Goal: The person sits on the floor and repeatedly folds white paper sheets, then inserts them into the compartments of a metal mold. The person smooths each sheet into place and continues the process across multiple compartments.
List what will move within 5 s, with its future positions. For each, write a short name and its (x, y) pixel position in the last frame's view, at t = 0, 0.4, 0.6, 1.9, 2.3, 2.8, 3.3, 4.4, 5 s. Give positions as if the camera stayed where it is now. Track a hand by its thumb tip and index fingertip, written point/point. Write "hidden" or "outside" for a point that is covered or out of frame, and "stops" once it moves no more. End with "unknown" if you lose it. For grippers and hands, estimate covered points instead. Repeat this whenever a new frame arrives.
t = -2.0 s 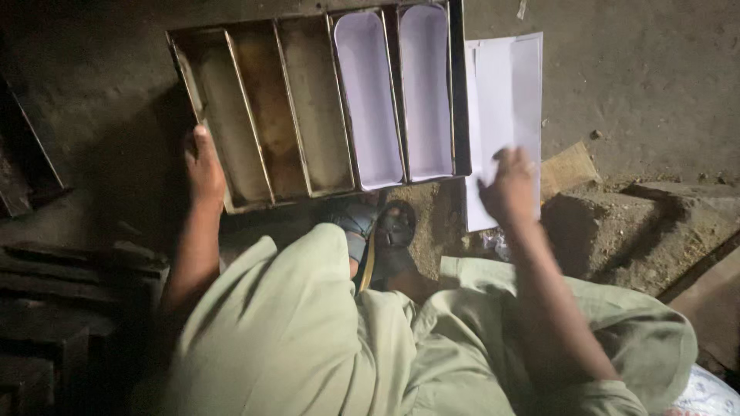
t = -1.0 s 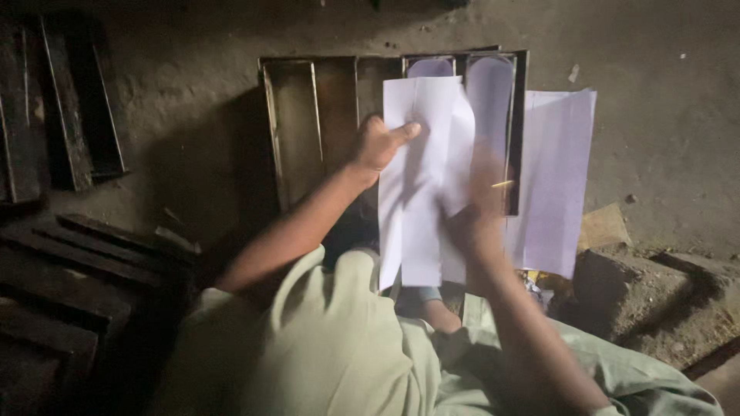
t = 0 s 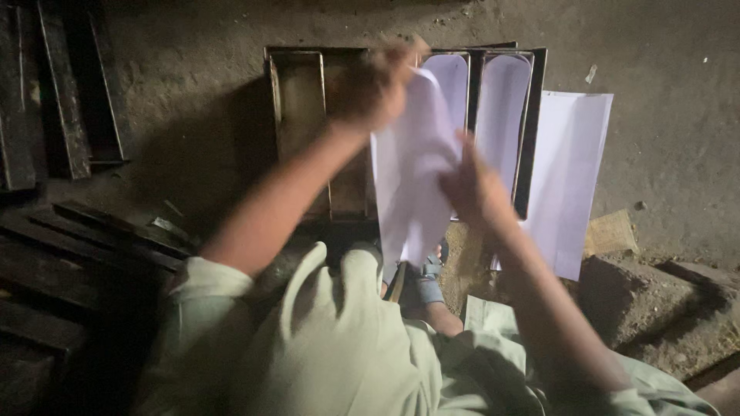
white paper sheet: (416, 168) (385, 150) (384, 152) (430, 127) (434, 115) (409, 145) (376, 134) stops
white paper sheet: (564, 183) (564, 183) (564, 183) (564, 183) (564, 183) (564, 183) (576, 217) (415, 196) (367, 175)
metal loaf tin: (301, 113) (301, 113) (301, 113) (301, 113) (301, 113) (301, 113) (326, 137) (323, 150) (323, 150)
left hand: (409, 69)/(424, 59) (389, 33)/(393, 30) (377, 88)/(388, 55) (403, 191)/(406, 190) (420, 206)/(400, 200) (413, 97)/(414, 82) (362, 168)/(359, 138) (396, 151)/(401, 122) (352, 111)/(360, 108)
right hand: (440, 174)/(463, 127) (403, 241)/(415, 188) (410, 246)/(416, 193) (443, 216)/(441, 208) (424, 229)/(427, 202) (404, 233)/(392, 202) (530, 227)/(555, 222) (394, 237)/(397, 227) (412, 123)/(398, 106)

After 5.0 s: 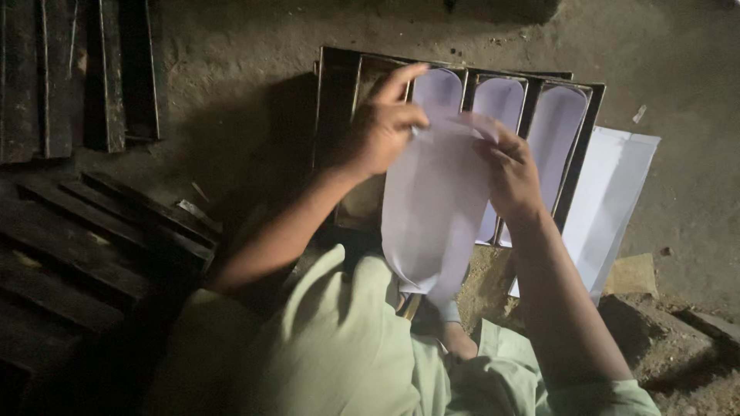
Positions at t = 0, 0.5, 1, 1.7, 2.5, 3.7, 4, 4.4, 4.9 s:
white paper sheet: (435, 202) (430, 209) (369, 149) (373, 154) (373, 153) (377, 159) (379, 144) stops
left hand: (414, 126)/(424, 125) (441, 114)/(450, 110) (389, 41)/(391, 35) (335, 247)/(335, 215) (353, 207)/(348, 201) (378, 122)/(382, 109) (344, 220)/(347, 207) outside outside
right hand: (475, 147)/(462, 127) (463, 157)/(472, 122) (380, 268)/(404, 217) (373, 243)/(358, 232) (372, 245)/(373, 228) (369, 265)/(371, 220) (465, 297)/(469, 276) (479, 268)/(478, 254) (515, 260)/(506, 247)

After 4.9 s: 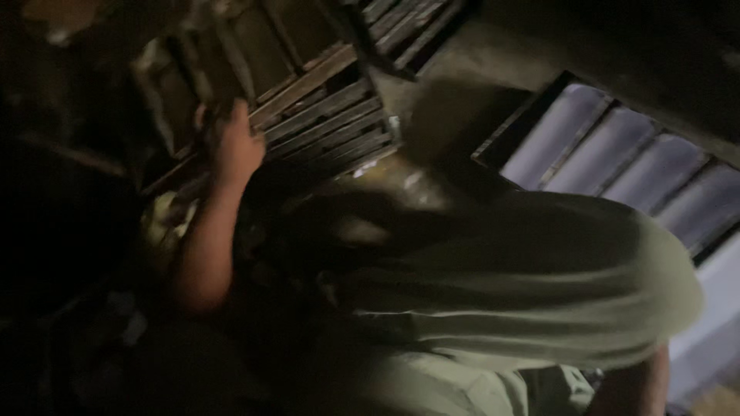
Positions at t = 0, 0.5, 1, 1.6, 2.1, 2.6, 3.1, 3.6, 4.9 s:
white paper sheet: (711, 326) (711, 326) (711, 326) (711, 326) (713, 333) (718, 336) (669, 255) (643, 257) (667, 194)
metal mold tray: (243, 69) (381, 59) (639, 152) (622, 164) (588, 184) (612, 173) stops
metal loaf tin: hidden hidden (557, 89) (557, 89) (524, 118) (538, 111) stops
metal loaf tin: hidden hidden (667, 151) (667, 151) (667, 151) (651, 166) (575, 137) stops
metal loaf tin: hidden hidden (697, 190) (697, 190) (697, 190) (717, 187) (693, 130) stops
metal loaf tin: hidden hidden outside outside outside (739, 238) (661, 205) stops
left hand: (258, 129)/(241, 99) (394, 126)/(387, 116) (567, 196)/(578, 190) (602, 129)/(615, 126) (513, 113)/(531, 78) (671, 260)/(708, 248) (705, 221)/(678, 216) (711, 187)/(728, 190) (621, 193)/(663, 200)
right hand: (619, 265)/(615, 256) (631, 271)/(634, 256) (570, 277)/(574, 256) (738, 345)/outside (641, 335)/(646, 338) (684, 336)/(685, 351) (605, 259)/(616, 249) outside/(733, 239) (685, 276)/(730, 237)

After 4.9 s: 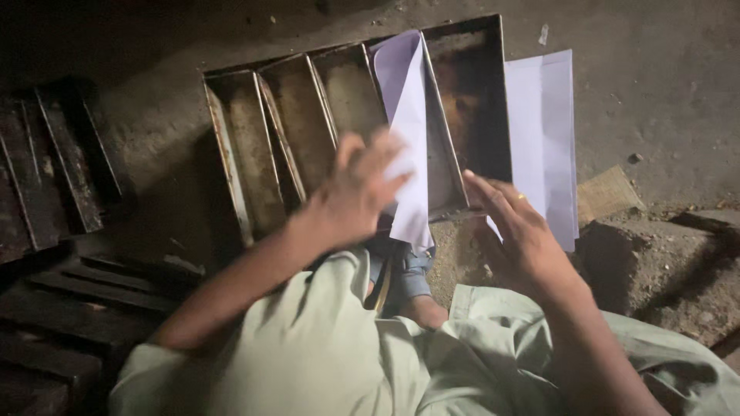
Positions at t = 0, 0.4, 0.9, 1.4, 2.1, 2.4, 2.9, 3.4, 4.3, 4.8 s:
white paper sheet: (405, 133) (408, 135) (422, 135) (411, 127) (413, 134) (404, 131) stops
white paper sheet: (541, 139) (541, 139) (541, 139) (541, 139) (541, 139) (541, 139) (541, 139) (541, 139) (531, 141) (416, 143)
left hand: (375, 183)/(405, 161) (380, 200)/(397, 175) (423, 215)/(416, 212) (425, 218)/(403, 211) (411, 122)/(401, 98) (391, 226)/(398, 186) (377, 239)/(389, 193) (373, 239)/(393, 197) (374, 245)/(398, 197) (398, 130)/(391, 125)
right hand: (479, 229)/(471, 174) (446, 225)/(418, 179) (475, 220)/(458, 207) (433, 243)/(439, 203) (405, 247)/(406, 205) outside/(334, 360) outside outside (514, 202)/(519, 210) (383, 212)/(380, 205)

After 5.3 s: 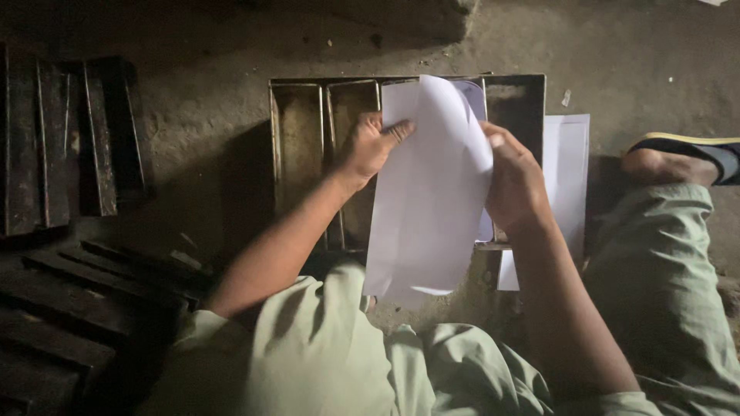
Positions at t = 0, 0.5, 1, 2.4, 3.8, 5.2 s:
white paper sheet: (428, 191) (430, 212) (433, 190) (414, 163) stops
white paper sheet: (564, 185) (564, 185) (564, 185) (564, 185) (554, 194) (432, 190)
left hand: (414, 132)/(415, 132) (444, 123)/(451, 131) (424, 88)/(434, 85) (424, 217)/(399, 213) (358, 175)/(351, 151) (410, 153)/(411, 155)
right hand: (497, 143)/(475, 133) (476, 155)/(466, 140) (469, 195)/(489, 147) (418, 255)/(423, 220) (513, 250)/(531, 231) (452, 185)/(486, 147)

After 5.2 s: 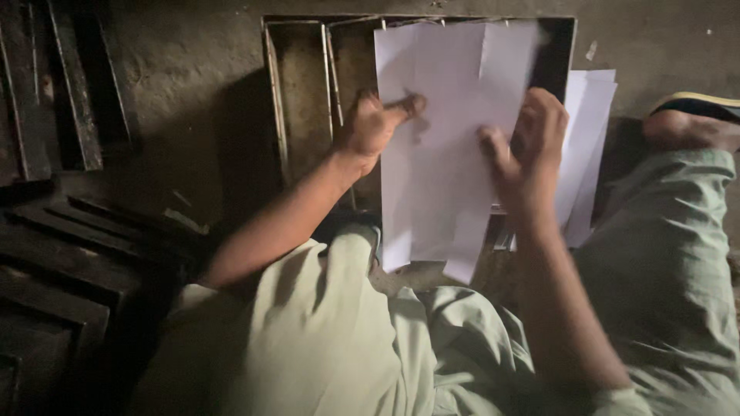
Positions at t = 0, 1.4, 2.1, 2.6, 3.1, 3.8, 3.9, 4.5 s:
white paper sheet: (445, 144) (367, 131) (360, 112) (359, 107) (363, 133) (366, 111) stops
white paper sheet: (584, 150) (584, 150) (584, 150) (584, 150) (584, 150) (571, 154) (572, 154) (568, 176)
left hand: (424, 103)/(425, 106) (343, 20)/outside (366, 190)/(359, 185) (359, 210)/(342, 208) (369, 82)/(372, 55) (360, 154)/(357, 108) (366, 153)/(358, 108) (427, 171)/(431, 112)
right hand: (471, 138)/(512, 95) (407, 233)/(397, 179) (384, 236)/(385, 208) (380, 237)/(383, 199) (369, 238)/(359, 197) (513, 221)/(526, 214) (533, 215)/(534, 212) (541, 192)/(544, 172)

